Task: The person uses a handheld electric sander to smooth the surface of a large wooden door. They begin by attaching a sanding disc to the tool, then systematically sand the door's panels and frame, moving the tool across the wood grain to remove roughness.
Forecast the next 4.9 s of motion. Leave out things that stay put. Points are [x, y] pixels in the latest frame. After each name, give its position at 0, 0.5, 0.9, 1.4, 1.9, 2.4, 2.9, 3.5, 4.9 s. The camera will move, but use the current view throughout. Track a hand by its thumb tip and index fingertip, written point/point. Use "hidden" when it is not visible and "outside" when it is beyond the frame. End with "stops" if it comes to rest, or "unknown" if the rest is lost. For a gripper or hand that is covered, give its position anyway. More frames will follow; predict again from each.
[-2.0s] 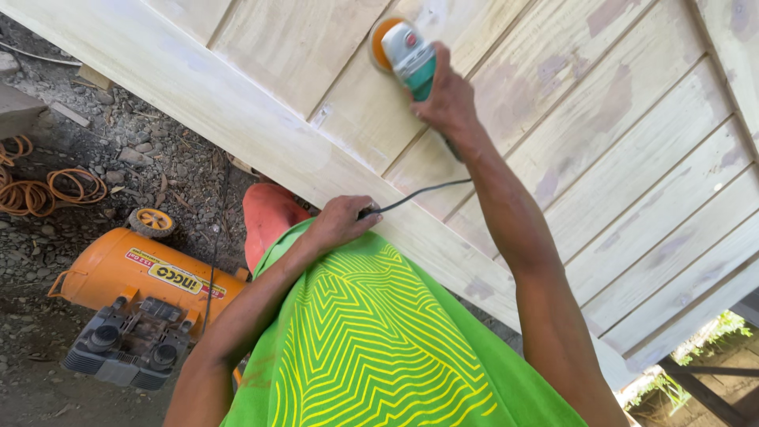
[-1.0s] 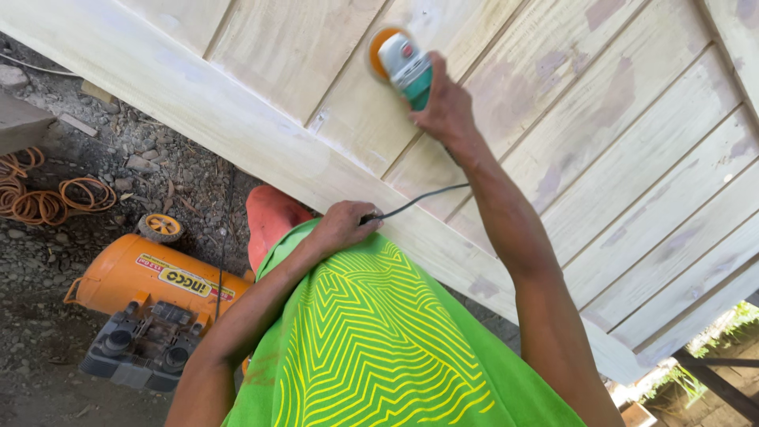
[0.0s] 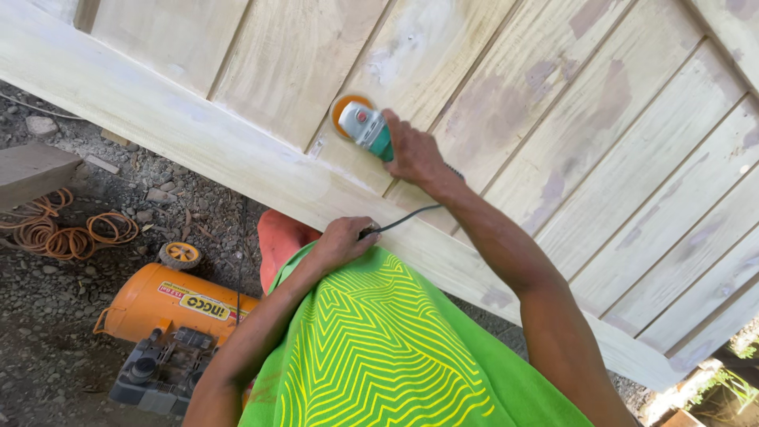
teal and silver electric sander with orange disc: [374, 135] [478, 4] [457, 32] [352, 140] [352, 111] [371, 43] outside outside outside
black power cord: [412, 215] [428, 187] [422, 194] [388, 213] [386, 196] [397, 180] [417, 139] [423, 147] [429, 118]
left hand: [378, 236]/[375, 231] [378, 231]/[377, 223] [372, 231]/[372, 225] [363, 234]/[364, 227] [353, 227]/[353, 221] [356, 222]/[357, 215] [370, 210]/[374, 192] [359, 210]/[364, 199] [371, 203]/[374, 187]
right hand: [388, 159]/[388, 109] [463, 34]/outside [441, 57]/[478, 17] [366, 170]/[364, 113] [362, 141]/[360, 81] [374, 77]/[383, 13] outside outside outside

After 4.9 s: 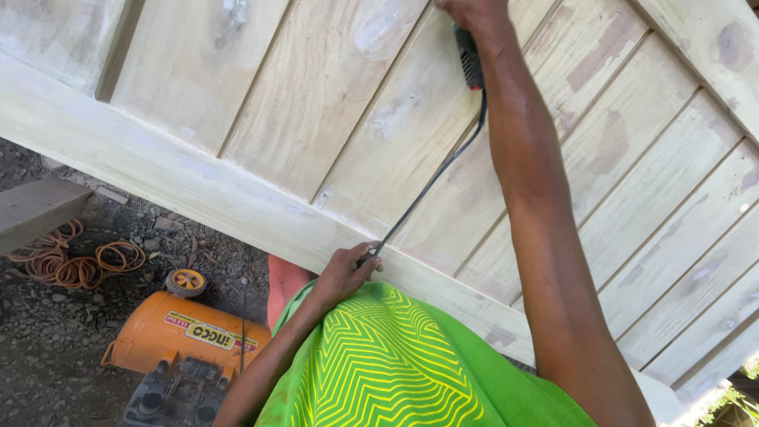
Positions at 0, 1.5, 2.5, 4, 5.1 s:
teal and silver electric sander with orange disc: [463, 26] hidden [437, 14] [525, 219] [502, 310]
black power cord: [433, 179] [430, 179] [429, 200] [395, 322] [433, 403]
left hand: [377, 261]/[380, 243] [377, 264]/[380, 245] [373, 278]/[375, 262] [331, 339]/[333, 325] [371, 398]/[372, 397]

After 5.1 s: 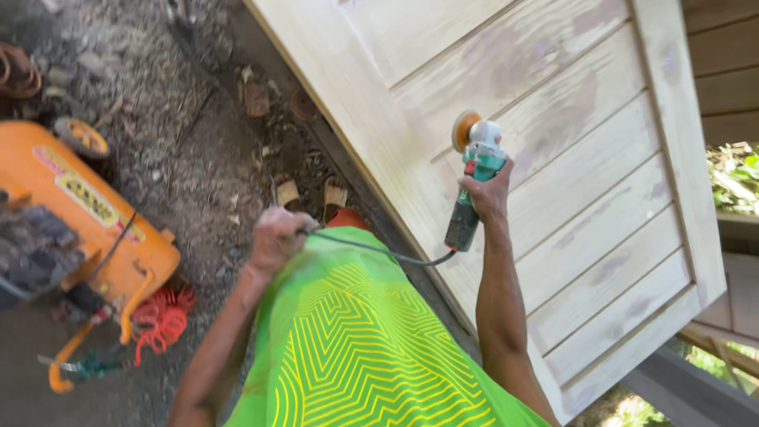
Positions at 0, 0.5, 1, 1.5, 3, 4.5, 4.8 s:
teal and silver electric sander with orange disc: [479, 170] [450, 179] [519, 260] [410, 186] [403, 171] [413, 182] [363, 124]
black power cord: [379, 250] [404, 203] [395, 266] [354, 248] [347, 221] hidden hidden
left hand: [309, 228]/[311, 225] [375, 188]/[368, 187] [356, 224]/[360, 216] [401, 199]/[393, 202] [409, 176]/[391, 192] [418, 184]/[396, 192] [365, 130]/[355, 144]
right hand: [460, 178]/[492, 151] [437, 194]/[469, 161] [503, 255]/[539, 255] [389, 190]/[429, 191] [389, 171]/[418, 177] [399, 173]/[427, 187] [345, 125]/[385, 129]

